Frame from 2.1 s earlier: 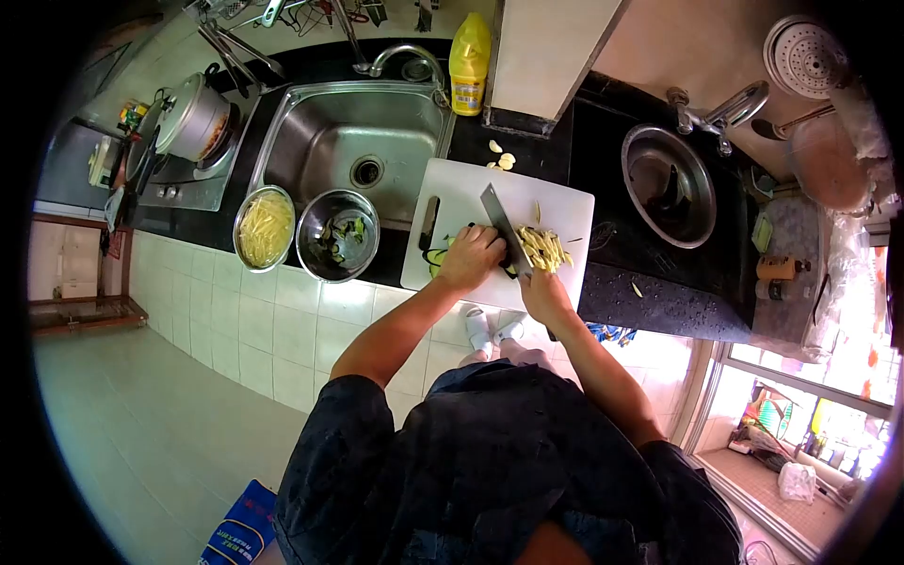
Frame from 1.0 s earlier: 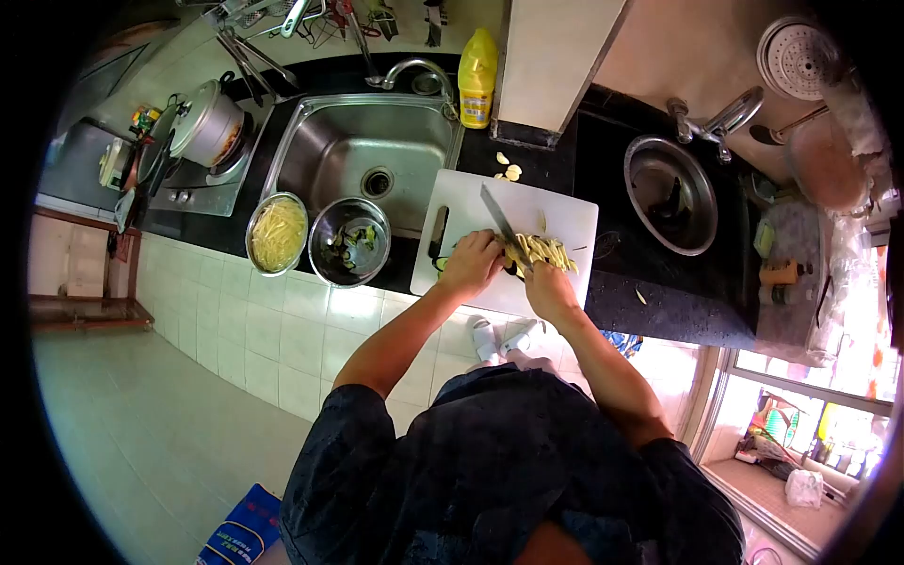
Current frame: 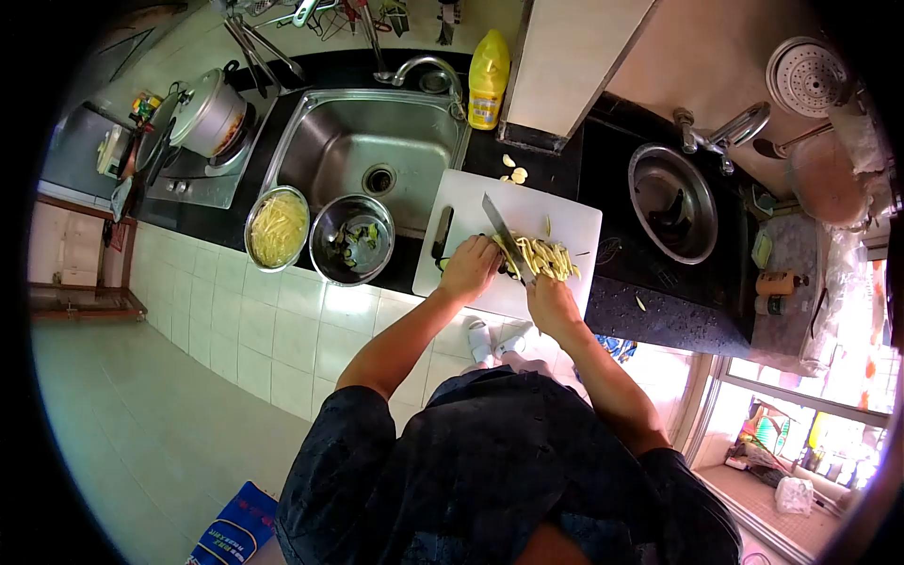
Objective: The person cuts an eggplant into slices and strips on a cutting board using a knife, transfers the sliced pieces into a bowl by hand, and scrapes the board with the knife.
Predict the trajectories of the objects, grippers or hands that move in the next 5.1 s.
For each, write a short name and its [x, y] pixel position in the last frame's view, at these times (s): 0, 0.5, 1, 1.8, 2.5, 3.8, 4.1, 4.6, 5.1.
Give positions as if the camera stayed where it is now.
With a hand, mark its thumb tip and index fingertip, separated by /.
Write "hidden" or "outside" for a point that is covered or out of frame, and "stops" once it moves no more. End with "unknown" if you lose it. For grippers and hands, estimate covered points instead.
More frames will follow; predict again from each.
steel cleaver: [508, 242] [498, 244] [499, 246] [496, 231] [502, 250] [507, 251] [499, 259] [495, 258] [489, 254]
left hand: [498, 259]/[495, 252] [497, 259]/[494, 253] [494, 260]/[492, 251] [492, 259]/[491, 251] [489, 259]/[486, 253] [483, 259]/[481, 250] stops
right hand: [529, 285]/[533, 292] [520, 286]/[523, 293] [521, 289]/[525, 297] [517, 273]/[521, 281] [524, 289]/[530, 299] [527, 294]/[533, 299] [521, 301]/[527, 306] [516, 298]/[521, 304] [513, 298]/[520, 303]

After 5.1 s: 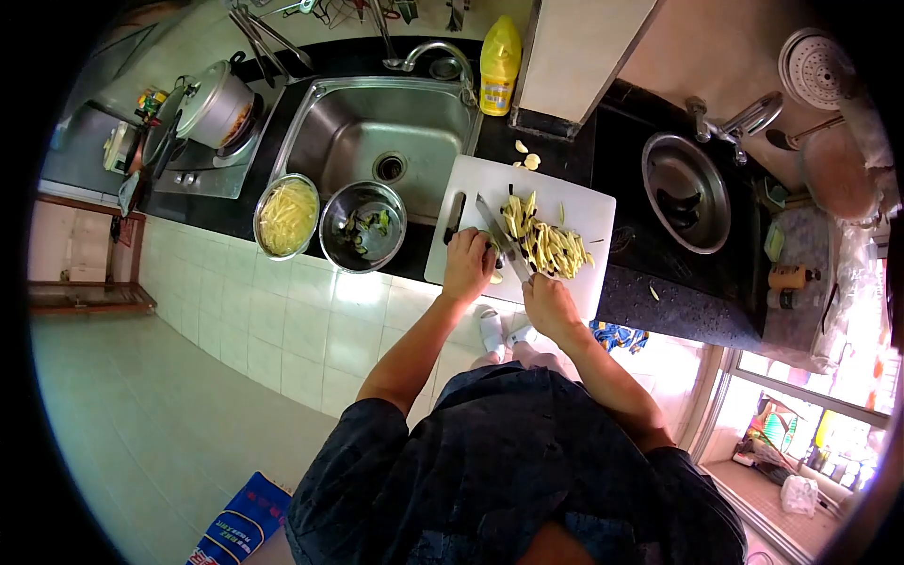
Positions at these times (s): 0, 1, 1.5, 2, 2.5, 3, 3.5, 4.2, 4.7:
right hand: [527, 285]/[533, 290] [510, 266]/[519, 273] [521, 279]/[528, 285] [516, 271]/[521, 276] [518, 276]/[525, 282] [520, 282]/[529, 284] [521, 280]/[530, 284] [532, 283]/[540, 288] [523, 273]/[533, 279]

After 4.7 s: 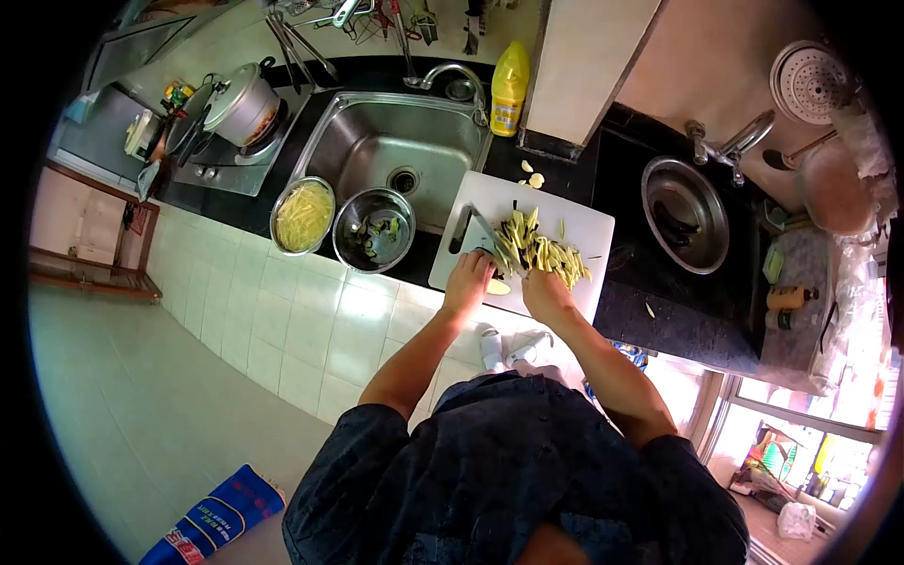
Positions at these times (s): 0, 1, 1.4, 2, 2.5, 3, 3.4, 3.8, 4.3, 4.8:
steel cleaver: [497, 244] [494, 243] [494, 256] [494, 250] [496, 248] [493, 254] [483, 240] [476, 244] [484, 247] [482, 238]
stack of eggplant slices: [486, 260] [482, 265] [481, 269] [483, 267] [485, 268] [483, 269] [482, 269] [484, 271] [485, 274] [491, 283]

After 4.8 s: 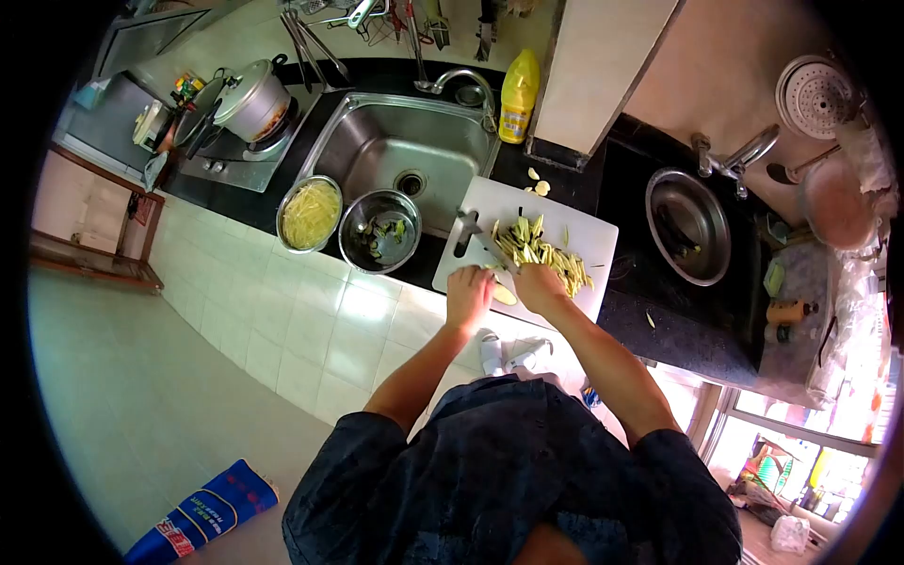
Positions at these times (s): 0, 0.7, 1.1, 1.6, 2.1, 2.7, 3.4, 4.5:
steel cleaver: [487, 243] [497, 273] [489, 265] [494, 253] [499, 256] [500, 261] [563, 261] [655, 271]
left hand: [493, 281]/[489, 273] [491, 278]/[489, 275] [490, 278]/[486, 275] [488, 281]/[486, 276] [490, 278]/[489, 274] [489, 278]/[490, 273] [482, 230]/[481, 222] [614, 295]/[609, 293]
right hand: [515, 275]/[523, 281] [531, 306]/[533, 310] [520, 296]/[529, 302] [520, 290]/[529, 296] [527, 289]/[536, 293] [524, 293]/[530, 298] [599, 293]/[605, 286] [678, 318]/[688, 308]

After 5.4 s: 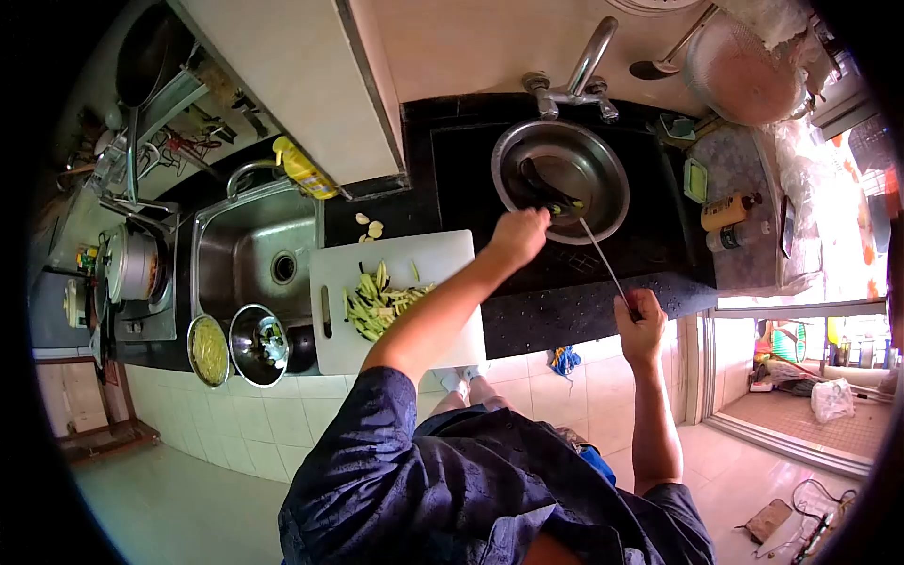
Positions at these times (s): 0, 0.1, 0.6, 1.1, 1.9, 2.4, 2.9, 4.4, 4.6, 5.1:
steel cleaver: [605, 263] [617, 253] [620, 234] [482, 270] [471, 302] [425, 309] [435, 302] [267, 341] [273, 345] [422, 266]
pile of eggplant strips: [379, 304] [379, 304] [379, 304] [379, 304] [393, 313] [394, 301] [408, 302] [244, 351] [257, 357] [257, 357]
left hand: [540, 229]/[538, 223] [537, 204]/[537, 201] [550, 202]/[547, 200] [424, 268]/[424, 270] [359, 302]/[345, 286] [413, 294]/[382, 280] [429, 291]/[408, 277] [238, 330]/[229, 328] [246, 333]/[243, 329] [297, 320]/[294, 321]
right hand: [619, 300]/[627, 299] [628, 296]/[634, 296] [627, 276]/[632, 279] [513, 303]/[520, 301] [496, 332]/[500, 345] [440, 343]/[450, 348] [450, 342]/[457, 355] [283, 355]/[296, 358] [297, 359]/[312, 363] [451, 295]/[461, 291]

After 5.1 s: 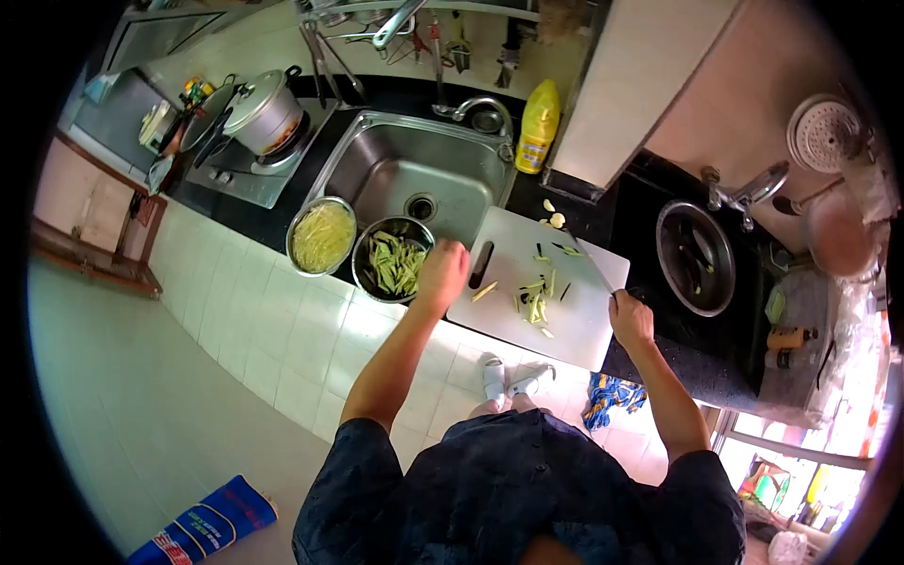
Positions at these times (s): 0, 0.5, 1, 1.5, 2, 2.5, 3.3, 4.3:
steel cleaver: [597, 268] [577, 284] [597, 337] [564, 327] [488, 272] [436, 236] [439, 264] [583, 296]
left hand: [464, 255]/[458, 255] [520, 259]/[521, 249] [524, 275]/[525, 256] [539, 290]/[536, 271] [488, 252]/[482, 239] [375, 231]/[373, 229] [389, 239]/[389, 235] [536, 224]/[539, 214]
right hand: [611, 302]/[618, 303] [603, 320]/[610, 322] [601, 370]/[599, 384] [568, 362]/[565, 370] [497, 310]/[500, 323] [461, 269]/[472, 282] [474, 287]/[476, 275] [613, 324]/[614, 324]

